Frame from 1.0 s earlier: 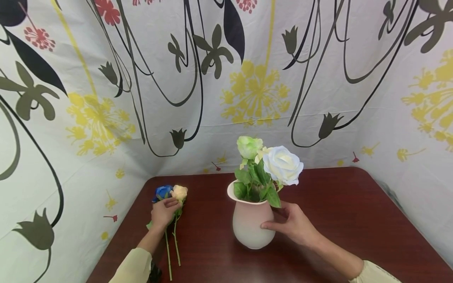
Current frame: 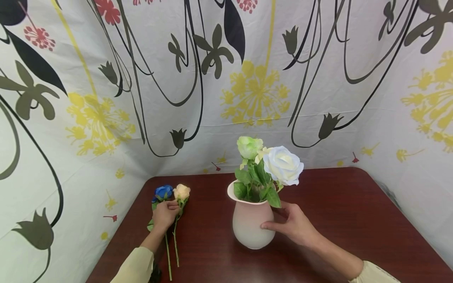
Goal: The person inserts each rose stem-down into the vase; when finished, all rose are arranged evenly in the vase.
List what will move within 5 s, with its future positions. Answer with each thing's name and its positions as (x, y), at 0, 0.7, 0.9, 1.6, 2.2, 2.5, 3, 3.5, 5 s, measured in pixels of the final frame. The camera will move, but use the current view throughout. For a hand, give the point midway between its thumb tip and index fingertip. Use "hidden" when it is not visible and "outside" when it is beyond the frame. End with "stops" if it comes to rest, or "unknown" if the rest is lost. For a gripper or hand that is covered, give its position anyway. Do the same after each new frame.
peach rose: (182, 192) (188, 186) (191, 183) (199, 176) (202, 165) (200, 156) (195, 144) (180, 132) (170, 115)
left hand: (182, 206) (187, 200) (189, 198) (194, 191) (199, 182) (199, 176) (198, 165) (192, 154) (191, 138)

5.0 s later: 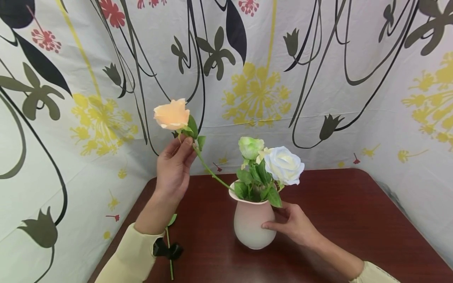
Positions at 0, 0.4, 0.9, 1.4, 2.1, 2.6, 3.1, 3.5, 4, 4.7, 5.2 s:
peach rose: (173, 116) (194, 125) (214, 139) (222, 149) (232, 156) (234, 156) (225, 162) (235, 156) (240, 155) (225, 162) (224, 162)
left hand: (193, 138) (210, 147) (225, 160) (234, 169) (242, 176) (243, 177) (239, 174) (245, 176) (245, 177) (238, 174) (213, 174)

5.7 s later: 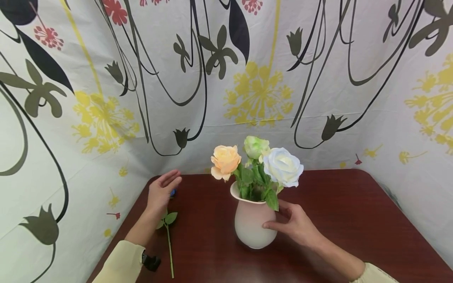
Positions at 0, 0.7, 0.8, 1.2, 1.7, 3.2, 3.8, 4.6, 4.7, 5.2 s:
blue rose: (173, 193) (173, 193) (173, 193) (173, 193) (169, 192) (170, 171) (161, 154) (145, 142) (142, 140) (129, 137)
left hand: (183, 174) (169, 188) (169, 190) (169, 198) (171, 202) (171, 182) (166, 166) (158, 155) (158, 153) (149, 151)

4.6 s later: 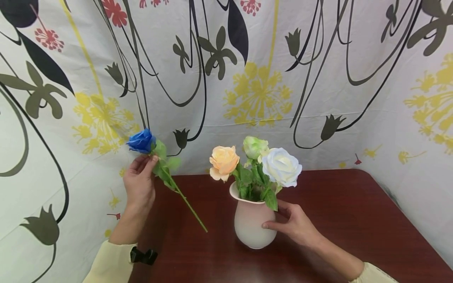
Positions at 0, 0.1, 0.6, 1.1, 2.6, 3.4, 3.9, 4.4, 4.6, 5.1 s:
blue rose: (142, 142) (139, 141) (125, 138) (98, 135) (169, 155) (210, 168) (219, 173) (225, 176) (227, 176) (231, 175)
left hand: (158, 156) (157, 154) (148, 152) (131, 145) (191, 161) (226, 171) (235, 178) (242, 184) (243, 184) (245, 183)

